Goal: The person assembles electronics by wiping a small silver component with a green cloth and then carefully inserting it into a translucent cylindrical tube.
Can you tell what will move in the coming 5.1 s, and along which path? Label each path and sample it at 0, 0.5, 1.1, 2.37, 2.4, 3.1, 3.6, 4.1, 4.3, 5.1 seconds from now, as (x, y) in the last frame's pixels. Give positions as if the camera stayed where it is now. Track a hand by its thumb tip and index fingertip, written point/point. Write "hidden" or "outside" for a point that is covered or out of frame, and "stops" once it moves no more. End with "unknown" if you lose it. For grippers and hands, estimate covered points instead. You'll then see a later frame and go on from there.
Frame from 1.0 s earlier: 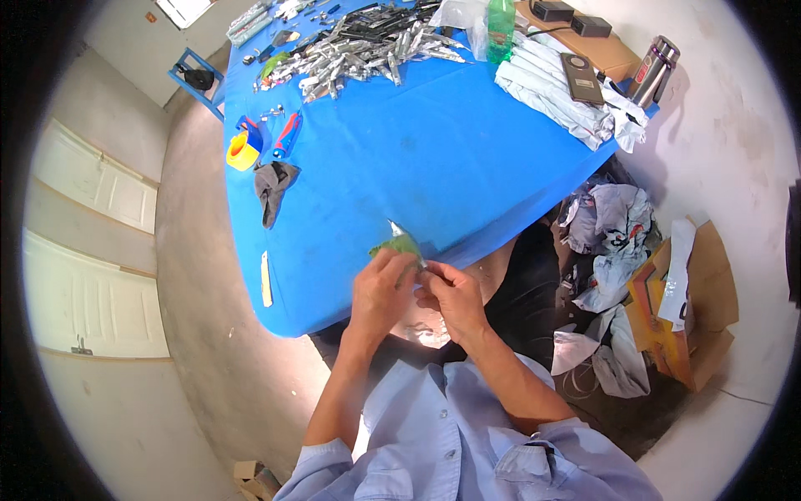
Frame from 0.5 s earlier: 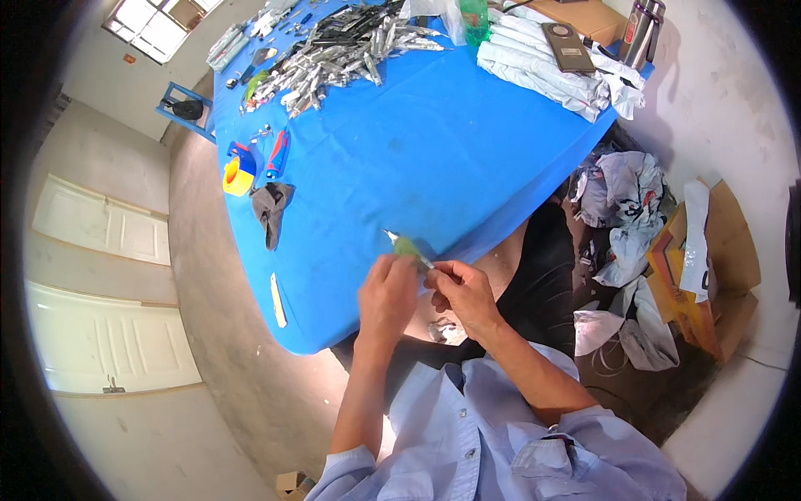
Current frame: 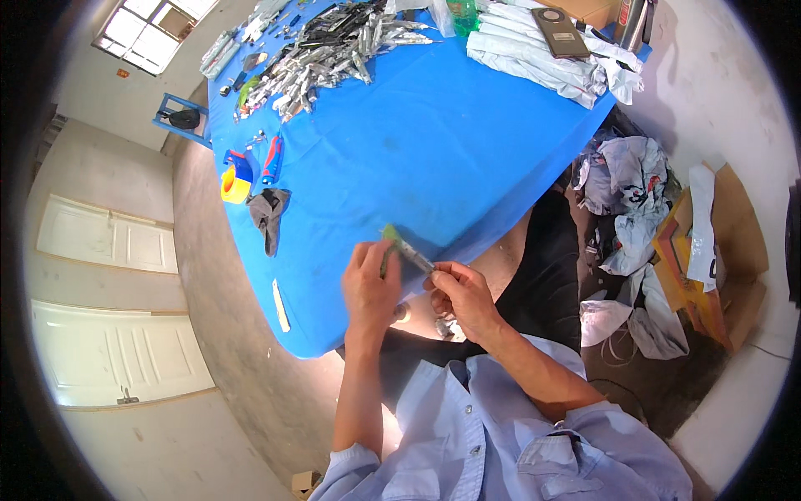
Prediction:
green cloth: (389, 240) (387, 242) (390, 248) (375, 251) (377, 250) (392, 249) (380, 252) (411, 259) (418, 257) (429, 262)
silver cylindrical component with wire tip: (423, 263) (418, 266) (419, 271) (416, 275) (418, 275) (417, 275) (419, 272) (421, 279) (423, 280) (402, 262)
left hand: (394, 255)/(393, 243) (385, 258)/(387, 246) (393, 269)/(395, 258) (368, 249)/(367, 240) (371, 253)/(370, 243) (382, 259)/(383, 248) (367, 252)/(362, 236) (407, 276)/(399, 260) (409, 272)/(406, 263) (416, 274)/(410, 266)
right hand: (434, 272)/(427, 271) (426, 277)/(424, 272) (425, 281)/(425, 271) stops

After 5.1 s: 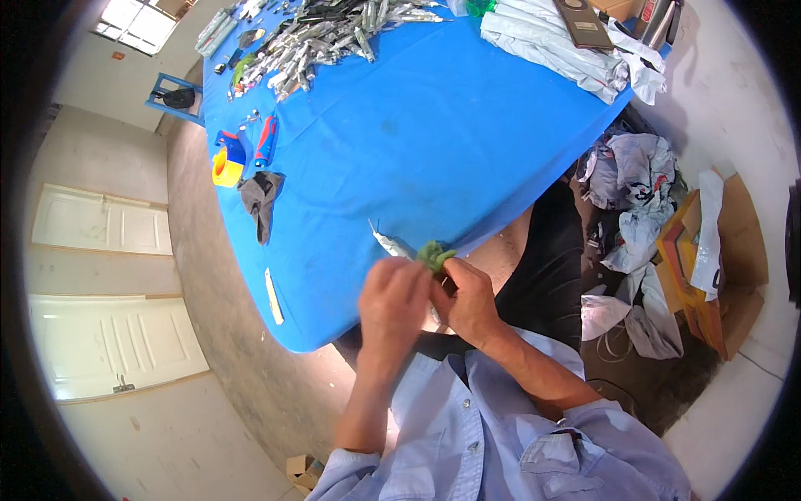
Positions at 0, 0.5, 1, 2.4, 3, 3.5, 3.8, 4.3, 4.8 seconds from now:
green cloth: (433, 257) (423, 246) (401, 253) (381, 223) (409, 236) (386, 217) (390, 212) stops
silver cylindrical component with wire tip: (403, 254) (420, 271) (418, 266) (411, 272) (419, 276) (410, 273) (412, 270) (420, 263) (414, 260)
left hand: (418, 269)/(413, 261) (404, 253)/(400, 252) (387, 261)/(384, 259) (370, 229)/(363, 233) (404, 248)/(394, 250) (379, 226)/(371, 230) (378, 221)/(370, 227) stops
right hand: (430, 281)/(434, 271) (428, 277)/(431, 270) (424, 276)/(428, 271) (426, 281)/(428, 277) (424, 287)/(429, 280) (425, 287)/(427, 280) (421, 289)/(429, 279) (432, 264)/(434, 278) (429, 262)/(426, 283)

